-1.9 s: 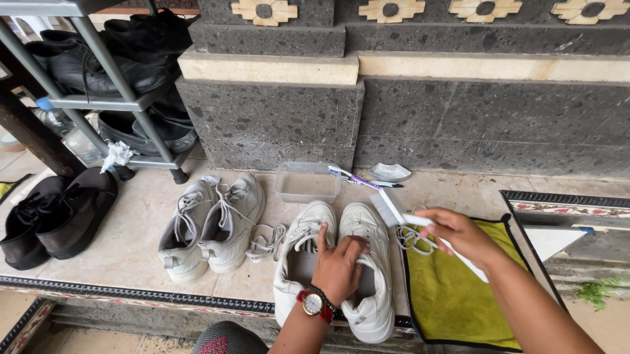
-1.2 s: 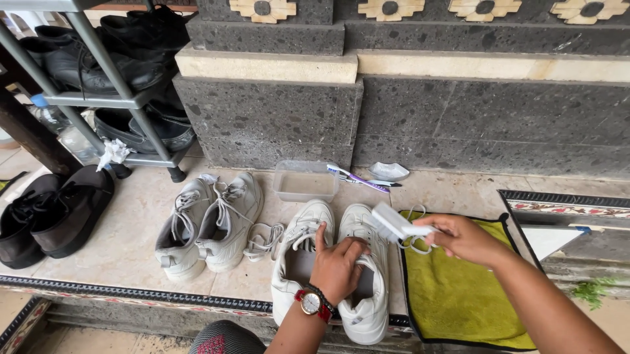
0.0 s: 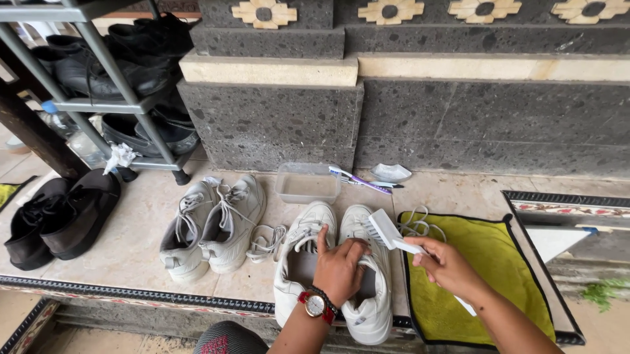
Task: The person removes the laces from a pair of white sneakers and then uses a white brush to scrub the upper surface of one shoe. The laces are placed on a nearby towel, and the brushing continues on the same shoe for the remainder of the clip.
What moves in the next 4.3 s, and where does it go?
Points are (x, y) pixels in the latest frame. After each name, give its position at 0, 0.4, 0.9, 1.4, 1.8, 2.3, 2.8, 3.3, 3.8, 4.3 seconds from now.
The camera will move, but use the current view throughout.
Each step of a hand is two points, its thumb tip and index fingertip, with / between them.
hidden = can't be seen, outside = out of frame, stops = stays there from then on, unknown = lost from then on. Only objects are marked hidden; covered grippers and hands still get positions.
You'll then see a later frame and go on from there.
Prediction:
white long-handled scrub brush: (413, 250) (428, 242) (424, 270) (410, 212) (413, 231) (430, 265) (400, 208) (416, 224) (398, 221) (388, 220)
right hand: (415, 259)/(405, 241) (436, 251)/(425, 232) (427, 279)/(418, 259) (414, 218)/(406, 204) (419, 238)/(409, 224) (435, 274)/(425, 254) (402, 216)/(392, 200) (428, 229)/(412, 219) (406, 229)/(391, 217) (394, 227)/(379, 214)

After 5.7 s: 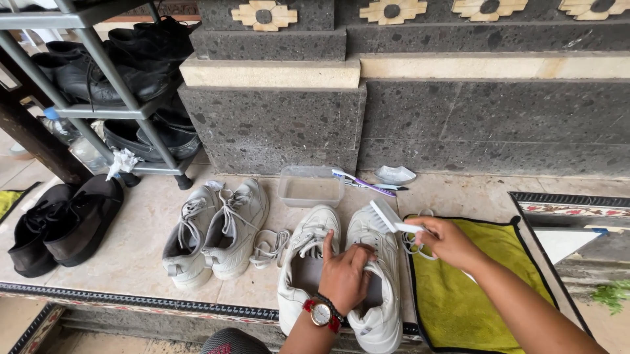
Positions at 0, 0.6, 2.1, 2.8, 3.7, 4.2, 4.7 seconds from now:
white long-handled scrub brush: (413, 229) (415, 220) (431, 267) (416, 243) (412, 238) (447, 285) (424, 263)
right hand: (420, 235)/(407, 221) (419, 228)/(410, 212) (433, 274)/(424, 255) (418, 252)/(413, 232) (416, 247)/(408, 225) (455, 297)/(439, 275) (426, 271)/(420, 250)

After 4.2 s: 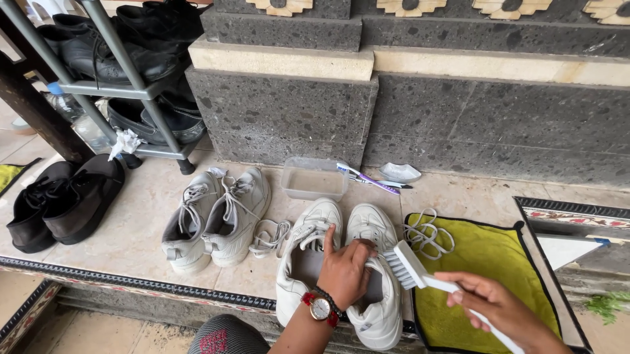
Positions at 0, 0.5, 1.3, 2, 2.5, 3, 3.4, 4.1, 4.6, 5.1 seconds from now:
white long-handled scrub brush: (448, 287) (425, 264) (412, 254) (433, 255) (428, 288) (427, 252) (435, 298) (421, 266) (441, 262) (439, 311)
right hand: (456, 299)/(440, 277) (427, 272)/(422, 251) (413, 262)/(408, 239) (435, 262)/(429, 239) (430, 298)/(420, 273) (430, 260)/(423, 237) (442, 308)/(429, 284) (419, 273)/(416, 253) (441, 269)/(436, 249) (442, 318)/(429, 296)

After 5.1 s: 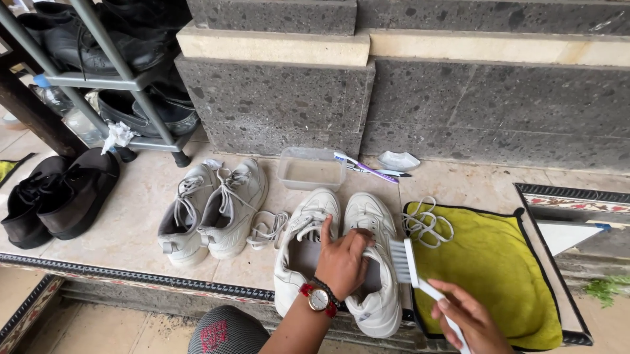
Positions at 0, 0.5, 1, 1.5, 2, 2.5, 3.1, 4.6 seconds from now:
white long-handled scrub brush: (439, 298) (417, 237) (452, 280) (411, 250) (453, 277) (418, 257) (435, 243) (437, 286)
right hand: (441, 305)/(429, 284) (420, 244)/(412, 220) (462, 291)/(443, 265) (411, 258)/(406, 233) (461, 287)/(446, 260) (416, 265)/(411, 241) (436, 248)/(429, 227) (439, 297)/(427, 271)

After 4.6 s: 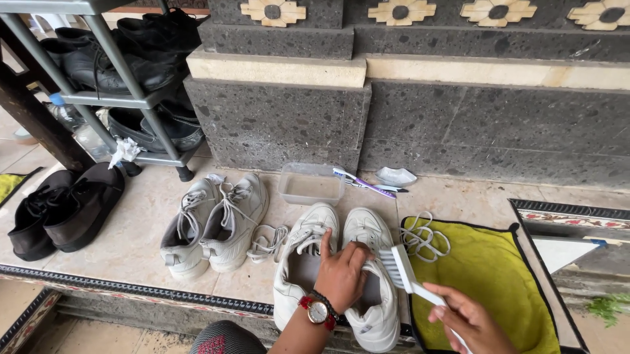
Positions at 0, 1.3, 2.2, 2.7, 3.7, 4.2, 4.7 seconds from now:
white long-handled scrub brush: (436, 301) (422, 258) (422, 278) (460, 324) (416, 278) (446, 293) (447, 316)
right hand: (439, 312)/(426, 286) (425, 265)/(416, 245) (420, 287)/(414, 263) (464, 335)/(448, 310) (419, 286)/(409, 263) (449, 303)/(436, 277) (453, 327)/(437, 302)

